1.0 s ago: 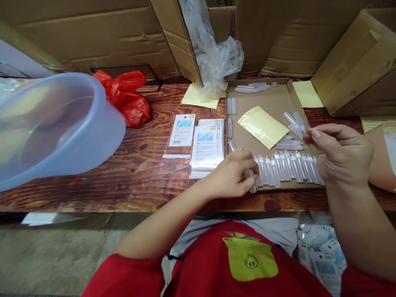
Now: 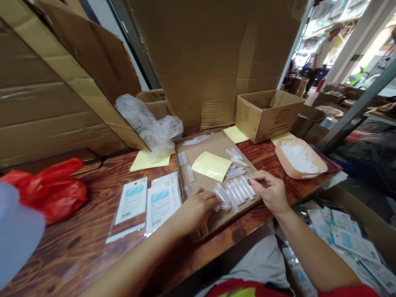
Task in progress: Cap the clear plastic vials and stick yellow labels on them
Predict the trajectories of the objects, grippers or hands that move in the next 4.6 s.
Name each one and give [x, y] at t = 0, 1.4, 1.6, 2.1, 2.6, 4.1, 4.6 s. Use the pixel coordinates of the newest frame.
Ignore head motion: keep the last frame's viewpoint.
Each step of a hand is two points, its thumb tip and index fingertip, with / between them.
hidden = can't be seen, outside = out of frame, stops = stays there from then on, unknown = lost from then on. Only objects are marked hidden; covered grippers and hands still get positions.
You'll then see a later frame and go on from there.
yellow label sheet: [212, 166] [212, 166] [212, 166] [212, 166] [212, 166] [198, 176] [186, 180]
bunch of clear plastic vials: [218, 204] [185, 201] [185, 204] [182, 205] [184, 203] [154, 196] [157, 197]
left hand: [209, 206]/[223, 206] [187, 206]/[194, 201] [186, 209]/[194, 202] [185, 207]/[193, 202] [186, 206]/[195, 203] [177, 188]/[176, 192] [181, 190]/[178, 195]
right hand: [251, 181]/[250, 181] [202, 196]/[194, 198] [200, 204]/[194, 203] [199, 207]/[188, 209] [200, 206]/[187, 213] [212, 182]/[206, 187] [187, 188]/[182, 190]

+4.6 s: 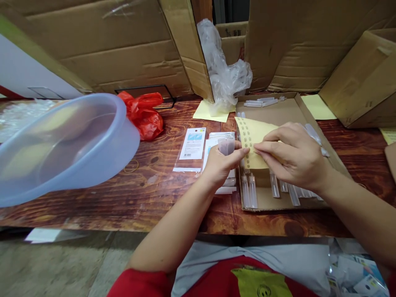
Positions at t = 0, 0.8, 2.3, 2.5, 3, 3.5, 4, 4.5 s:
yellow label sheet: [259, 140] [254, 156] [270, 135] [270, 135] [270, 135] [282, 163] [276, 163] [266, 163]
bunch of clear plastic vials: [226, 147] [232, 152] [240, 165] [238, 164] [242, 162] [237, 159] [237, 154] [243, 160]
left hand: [254, 149]/[243, 153] [264, 152]/[250, 163] [255, 168]/[255, 166] [254, 167]/[255, 164] [261, 169]/[256, 167] [268, 165]/[255, 166] [267, 159]/[258, 161] [264, 162]/[256, 166]
right hand: [262, 150]/[256, 150] [263, 153]/[261, 158] [247, 175]/[241, 172] [249, 175]/[239, 174] [251, 164]/[244, 169] [279, 145]/[271, 124] [275, 146]/[282, 126] [269, 163]/[263, 163]

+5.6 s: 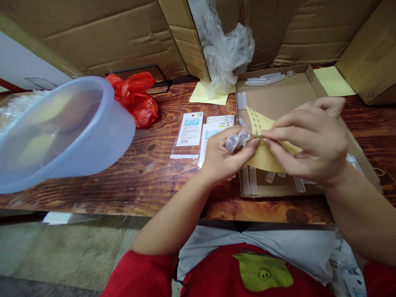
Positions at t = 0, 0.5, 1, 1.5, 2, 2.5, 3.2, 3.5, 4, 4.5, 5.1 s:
yellow label sheet: [267, 147] [289, 164] [280, 141] [277, 155] [274, 160] [272, 161] [284, 114] stops
bunch of clear plastic vials: [238, 140] [239, 145] [228, 151] [246, 154] [243, 149] [240, 146] [214, 131] [220, 133] [222, 132] [245, 164] [253, 169]
clear plastic vial: hidden hidden hidden hidden hidden hidden [275, 170] [275, 170] [271, 169] [284, 123] [301, 130]
left hand: [266, 141]/[253, 146] [269, 158]/[255, 155] [250, 134]/[252, 124] [262, 139]/[268, 130] [263, 139]/[263, 142] [258, 136]/[260, 135] [246, 117]/[241, 122] [251, 121]/[247, 127] [253, 125]/[249, 129] [259, 147]/[262, 143] [264, 152]/[269, 146]
right hand: [266, 142]/[262, 142] [279, 135]/[272, 114] [283, 121]/[291, 110] [271, 132]/[270, 129] [267, 138]/[263, 140] [264, 138]/[260, 139] [292, 116]/[294, 103] [281, 164]/[267, 168] [272, 167]/[266, 172] [274, 148]/[269, 143] [277, 149]/[269, 147]

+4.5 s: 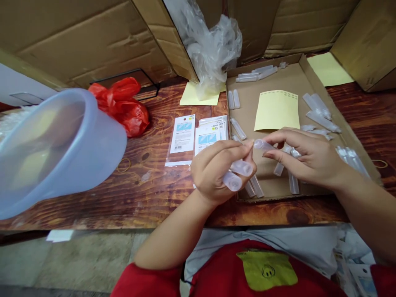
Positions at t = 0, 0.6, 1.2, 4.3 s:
yellow label sheet: [277, 111] [277, 111] [277, 111] [281, 160]
bunch of clear plastic vials: [237, 174] [247, 177] [248, 175] hidden
clear plastic vial: [264, 146] hidden [274, 158] hidden
left hand: [251, 154]/[253, 150] [257, 157]/[261, 152] [259, 163]/[267, 154] [248, 150]/[234, 132]
right hand: [267, 152]/[262, 148] [271, 154]/[262, 152] [271, 154]/[257, 153] [248, 131]/[224, 81]

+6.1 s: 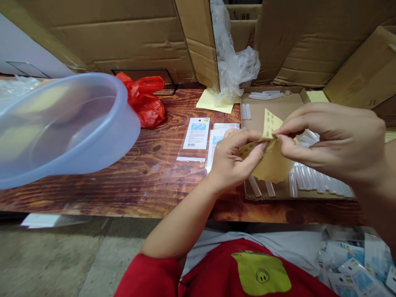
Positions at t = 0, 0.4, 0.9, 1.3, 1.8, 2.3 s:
yellow label sheet: [270, 157] [277, 124] [282, 126] stops
clear plastic vial: hidden [293, 168] [299, 167] [337, 137] [357, 141] [357, 149]
left hand: [265, 145]/[270, 145] [256, 113]/[254, 115] [282, 163]/[288, 168] [296, 147]/[294, 143] [289, 156]/[292, 150] [294, 159]/[309, 152]
right hand: [280, 136]/[278, 142] [322, 114]/[328, 114] [355, 130]/[362, 130] [346, 125]/[345, 126] [317, 148]/[315, 148] [317, 159]/[317, 151]

